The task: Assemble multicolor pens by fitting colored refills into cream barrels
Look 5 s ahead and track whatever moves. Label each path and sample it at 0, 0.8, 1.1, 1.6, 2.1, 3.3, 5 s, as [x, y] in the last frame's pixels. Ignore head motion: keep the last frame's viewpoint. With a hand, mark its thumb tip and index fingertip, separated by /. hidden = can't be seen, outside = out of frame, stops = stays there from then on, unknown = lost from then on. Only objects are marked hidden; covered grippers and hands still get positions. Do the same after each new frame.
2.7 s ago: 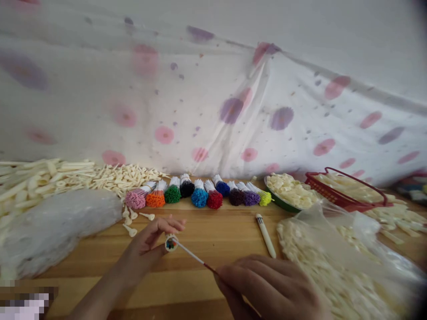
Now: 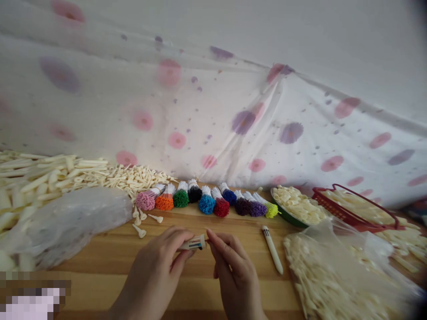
cream slotted pen barrel: [193, 244] [197, 243] [198, 243] [199, 243] [198, 244] [195, 244] [183, 235]
left hand: [184, 248]/[195, 241] [185, 246]/[197, 238] [187, 246]/[197, 237] [186, 245]/[198, 238] [187, 247]/[199, 240] [181, 246]/[191, 245] [191, 236]/[185, 240]
right hand: [216, 249]/[208, 230] [212, 246]/[208, 240] [214, 249]/[205, 245] [230, 237]/[210, 244] [216, 246]/[210, 245] [222, 251]/[210, 244] [228, 187]/[229, 186]

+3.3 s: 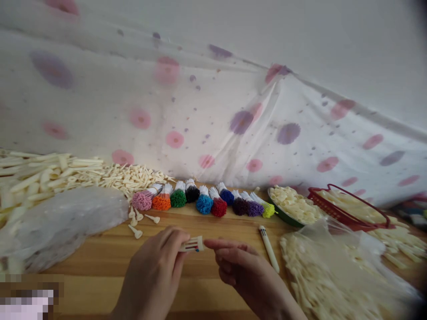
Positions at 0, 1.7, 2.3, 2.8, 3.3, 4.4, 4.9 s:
cream slotted pen barrel: [192, 244] [180, 236] [181, 235] [177, 243] [171, 239] [176, 251] [181, 256]
blue-tipped refill: hidden hidden hidden [209, 257] [205, 244] [200, 257] [197, 266]
left hand: [178, 247]/[188, 246] [188, 237]/[182, 241] [190, 236]/[180, 238] [192, 244]/[187, 246] [186, 237]/[176, 247] [188, 248]/[196, 249] [192, 253]/[200, 255]
right hand: [219, 252]/[207, 244] [225, 187]/[226, 185] [227, 201]/[226, 206] [227, 262]/[229, 275] [214, 255]/[213, 248] unknown

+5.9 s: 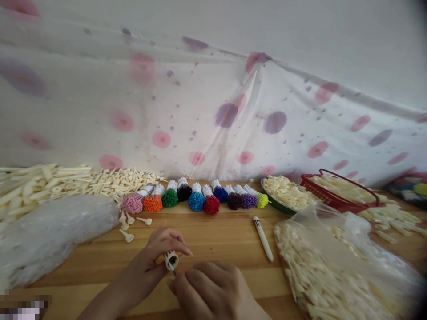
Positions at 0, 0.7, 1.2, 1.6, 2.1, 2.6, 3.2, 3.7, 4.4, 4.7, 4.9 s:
cream slotted pen barrel: [170, 260] [176, 251] [179, 254] [180, 260] [179, 255] [178, 254] [179, 258] [180, 258] [182, 258] stops
left hand: [180, 258]/[189, 257] [183, 253]/[185, 262] [186, 258]/[192, 263] [187, 264]/[193, 257] [180, 256]/[181, 262] [176, 257]/[175, 263] [177, 261]/[179, 264] [177, 261]/[180, 261] [175, 263]/[180, 262] [173, 261]/[181, 256] [172, 266]/[183, 255]
right hand: [186, 276]/[180, 290] [187, 252]/[178, 264] [186, 246]/[186, 254] [191, 254]/[182, 258] [191, 253]/[179, 249] [184, 255]/[177, 253] [182, 258]/[175, 263] [183, 256]/[178, 256] [184, 262]/[183, 258] [179, 266]/[181, 263] [178, 271]/[179, 268]

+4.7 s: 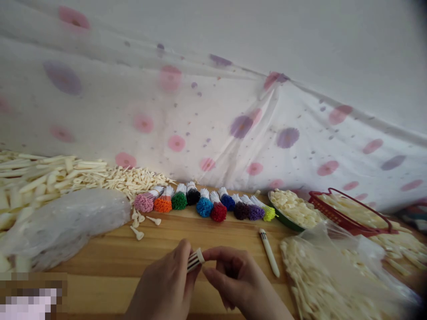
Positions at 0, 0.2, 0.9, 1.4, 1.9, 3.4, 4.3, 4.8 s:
cream slotted pen barrel: [194, 260] [196, 262] [196, 264] [197, 263] [197, 262] [198, 266] [186, 247] [184, 245]
left hand: [186, 262]/[193, 259] [185, 267]/[195, 258] [186, 270]/[196, 264] [189, 268]/[196, 270] [183, 268]/[195, 262] [188, 271]/[197, 268] [186, 249]/[184, 251] [187, 247]/[185, 247]
right hand: [199, 267]/[195, 265] [197, 271]/[194, 270] [198, 280]/[192, 271] [198, 269]/[199, 265] [196, 266]/[197, 268] [203, 281]/[200, 269] [239, 215]/[238, 221] [242, 202]/[244, 199]

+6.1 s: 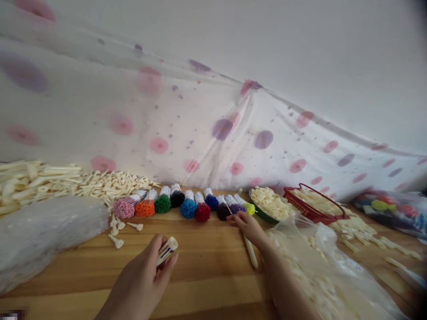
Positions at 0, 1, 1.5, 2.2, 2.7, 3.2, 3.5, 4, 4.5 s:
cream slotted pen barrel: [167, 250] [145, 243] [167, 258] [168, 258] [169, 259] [173, 260] [177, 262] [179, 256] [180, 261]
dark brown-tipped refill: hidden [182, 241] [196, 277] [181, 268] [182, 270] [185, 266] hidden hidden hidden
left hand: [170, 253]/[169, 251] [163, 239]/[161, 245] [165, 261]/[169, 257] [169, 260]/[173, 254] [170, 260]/[175, 256] [170, 260]/[178, 256] [172, 265]/[181, 257] [173, 263]/[181, 257] [178, 271]/[185, 264]

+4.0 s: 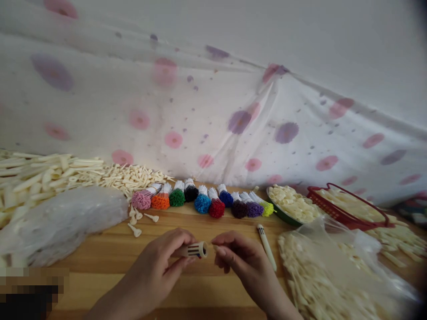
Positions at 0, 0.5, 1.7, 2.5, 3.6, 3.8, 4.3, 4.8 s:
cream slotted pen barrel: [195, 251] [195, 256] [201, 277] [201, 276] [203, 258] [203, 260] [203, 265] [202, 260]
left hand: [189, 257]/[196, 251] [194, 265]/[200, 259] [201, 288]/[204, 284] [203, 288]/[207, 282] [188, 264]/[205, 251] [186, 264]/[204, 251] [191, 273]/[205, 262] [184, 269]/[202, 255]
right hand: [215, 250]/[211, 249] [213, 254]/[206, 256] [218, 274]/[213, 281] [221, 276]/[213, 277] [213, 258]/[210, 261] [211, 261]/[207, 262] [214, 266]/[210, 272] [210, 261]/[207, 261]

